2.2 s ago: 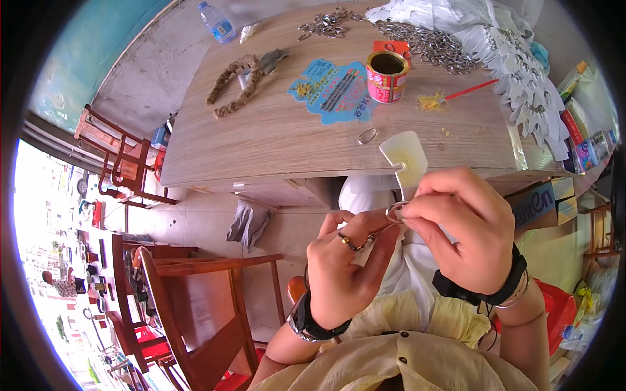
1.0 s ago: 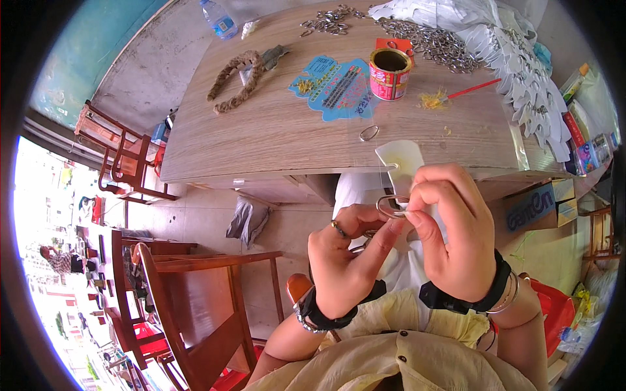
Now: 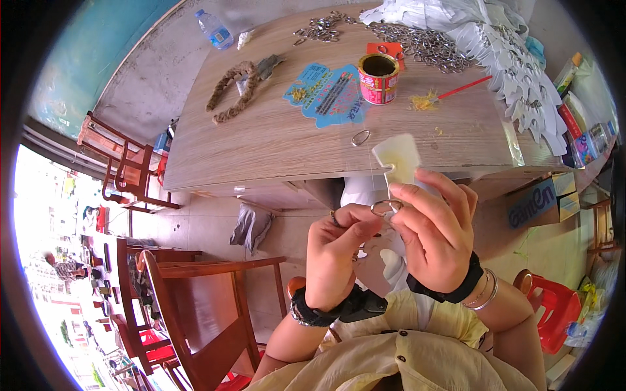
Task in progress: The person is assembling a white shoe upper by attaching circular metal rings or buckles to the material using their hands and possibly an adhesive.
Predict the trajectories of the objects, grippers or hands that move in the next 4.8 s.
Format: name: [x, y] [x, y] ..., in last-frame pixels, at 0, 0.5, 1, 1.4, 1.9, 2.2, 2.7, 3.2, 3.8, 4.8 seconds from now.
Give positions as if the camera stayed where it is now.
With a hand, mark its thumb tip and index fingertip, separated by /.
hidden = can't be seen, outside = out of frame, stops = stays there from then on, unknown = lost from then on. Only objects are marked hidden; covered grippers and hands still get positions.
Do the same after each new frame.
white shoe upper piece: [399, 164] [400, 167] [422, 167] [391, 166] [404, 165] [399, 170] [392, 167] [392, 169] [353, 144] [372, 154]
metal ring buckle: [386, 208] [378, 202] [383, 198] [381, 197] [368, 201] [368, 201] [366, 201] [368, 200] [348, 180] [348, 190]
left hand: [372, 222]/[377, 220] [369, 207]/[379, 207] [373, 201]/[380, 196] [372, 203]/[376, 194] [361, 204]/[351, 177] [361, 204]/[350, 175] [358, 206]/[349, 175] [360, 206]/[345, 172] [341, 194]/[325, 169] [344, 202]/[313, 188]
right hand: [400, 225]/[404, 217] [396, 222]/[391, 215] [398, 218]/[395, 212] [398, 215]/[393, 207] [386, 223]/[381, 208] [387, 224]/[385, 210] [392, 219]/[386, 210] [393, 217]/[386, 211] [378, 211]/[368, 198] [402, 228]/[382, 205]

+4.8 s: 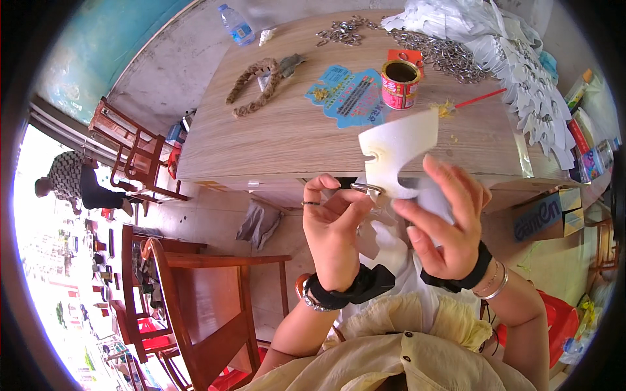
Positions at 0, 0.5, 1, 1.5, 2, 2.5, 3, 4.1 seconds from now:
white shoe upper piece: [393, 154] [438, 197] [435, 214] [452, 218] [435, 187] [430, 174] stops
metal ring buckle: [367, 189] [407, 215] [421, 230] [420, 231] [408, 218] stops
left hand: [363, 200]/[333, 184] [392, 219]/[366, 221] [407, 247]/[370, 239] [406, 241]/[379, 243] [395, 228]/[378, 236] [397, 230]/[388, 244] [402, 227]/[396, 208] [405, 230]/[405, 209]
right hand: [417, 228]/[401, 203] [437, 188]/[445, 178] [434, 192]/[435, 196] [458, 202]/[447, 171] [447, 231]/[450, 226] [417, 221]/[430, 215] [424, 225]/[431, 219] [427, 228]/[434, 222]

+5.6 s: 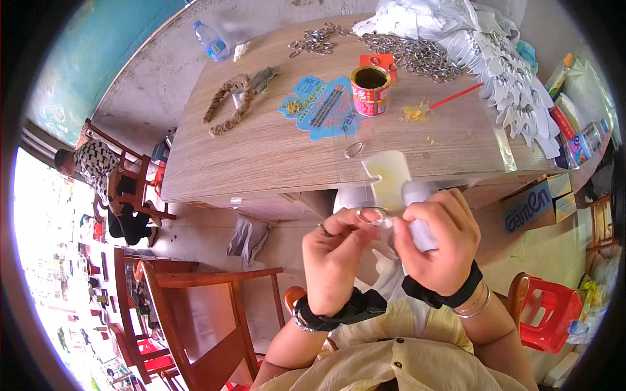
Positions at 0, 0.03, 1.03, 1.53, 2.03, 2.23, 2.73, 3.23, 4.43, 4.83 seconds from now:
white shoe upper piece: [388, 180] [384, 178] [392, 179] [369, 178] [387, 182] [389, 180] [395, 194] [410, 193] [419, 192] [425, 198]
metal ring buckle: [372, 215] [368, 214] [380, 221] [355, 212] [385, 225] [387, 226] [392, 232] [396, 238] [397, 244] [399, 243]
left hand: [366, 230]/[371, 219] [364, 230]/[369, 219] [377, 235]/[379, 223] [349, 229]/[351, 218] [377, 241]/[380, 226] [379, 240]/[382, 227] [383, 243]/[387, 231] [386, 247]/[391, 237] [387, 254]/[393, 244] [388, 253]/[396, 243]
right hand: [406, 220]/[415, 218] [407, 220]/[415, 216] [393, 225]/[404, 220] [428, 209]/[440, 200] [385, 232]/[409, 223] [394, 230]/[414, 222] [409, 229]/[424, 221] [416, 229]/[432, 222] [420, 235]/[432, 230] [421, 235]/[434, 232]

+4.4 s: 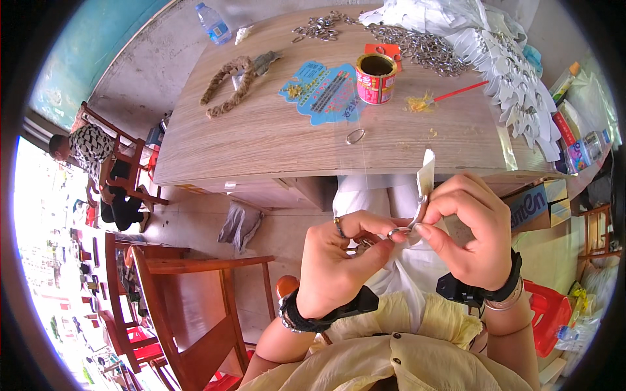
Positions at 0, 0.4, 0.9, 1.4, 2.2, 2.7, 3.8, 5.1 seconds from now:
white shoe upper piece: [425, 181] [430, 188] [426, 193] [424, 202] [408, 252] [411, 293] [419, 270] [429, 282]
metal ring buckle: [400, 234] [402, 233] [400, 238] [403, 240] [402, 241] [403, 269] [413, 251] [422, 265]
left hand: [389, 244]/[396, 234] [390, 244]/[399, 234] [385, 251]/[396, 241] [389, 251]/[399, 242] [387, 264]/[398, 245] [386, 288]/[398, 277] [396, 267]/[399, 260] [403, 280]/[405, 275]
right hand: [424, 226]/[438, 221] [424, 226]/[439, 223] [422, 231]/[438, 229] [426, 233]/[434, 223] [423, 239]/[422, 237] [422, 273]/[424, 271] [432, 255]/[433, 252] [441, 268]/[441, 265]

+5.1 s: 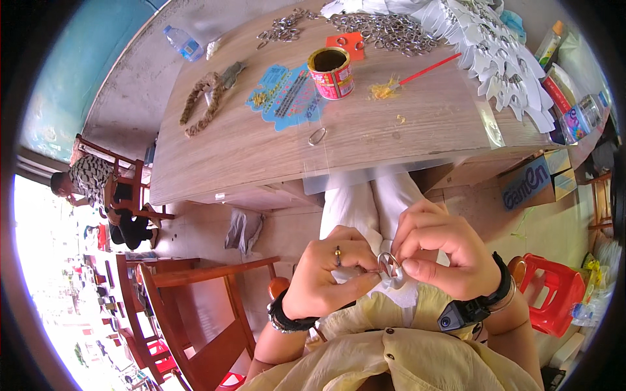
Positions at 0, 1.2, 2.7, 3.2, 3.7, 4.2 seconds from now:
white shoe upper piece: [397, 283] [383, 311] [384, 324] [385, 319] [383, 313] [379, 312]
metal ring buckle: [388, 266] [384, 293] [386, 297] [387, 295] [385, 290] [382, 289]
left hand: [372, 281]/[373, 275] [361, 308]/[363, 302] [363, 320]/[371, 306] [368, 306]/[365, 300] [364, 301]/[366, 295] [358, 307]/[367, 297]
right hand: [406, 269]/[407, 267] [406, 297]/[396, 294] [403, 312]/[400, 304] [402, 307]/[401, 299] [398, 302]/[399, 292] [393, 304]/[395, 292]

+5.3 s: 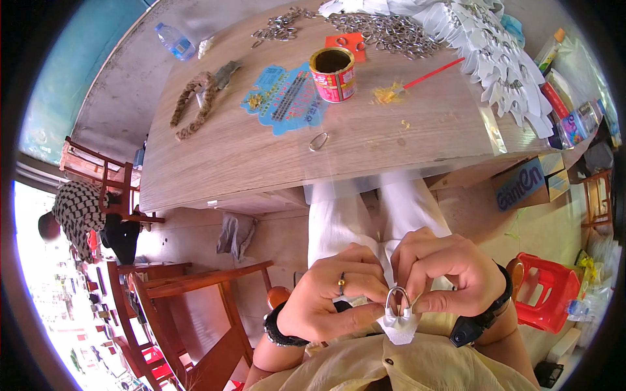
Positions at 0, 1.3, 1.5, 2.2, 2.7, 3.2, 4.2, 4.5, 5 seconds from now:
white shoe upper piece: [398, 327] [397, 326] [396, 326] [394, 331] [396, 329] [399, 328] [399, 332] [401, 342] [389, 337]
metal ring buckle: [397, 301] [397, 302] [397, 302] [396, 308] [398, 306] [400, 304] [399, 316] [400, 329] [393, 315]
left hand: [377, 315]/[384, 303] [376, 320]/[385, 307] [377, 317]/[382, 307] [374, 320]/[377, 312] [375, 327]/[388, 311] [380, 324]/[390, 307] [381, 323]/[389, 316] [381, 332]/[392, 328] [372, 331]/[375, 318]
right hand: [412, 320]/[416, 304] [409, 320]/[414, 304] [409, 318]/[413, 304] [409, 322]/[412, 308] [414, 320]/[414, 310] [415, 319]/[420, 308] [417, 325]/[416, 316] [418, 335]/[413, 329] [409, 328]/[401, 317]

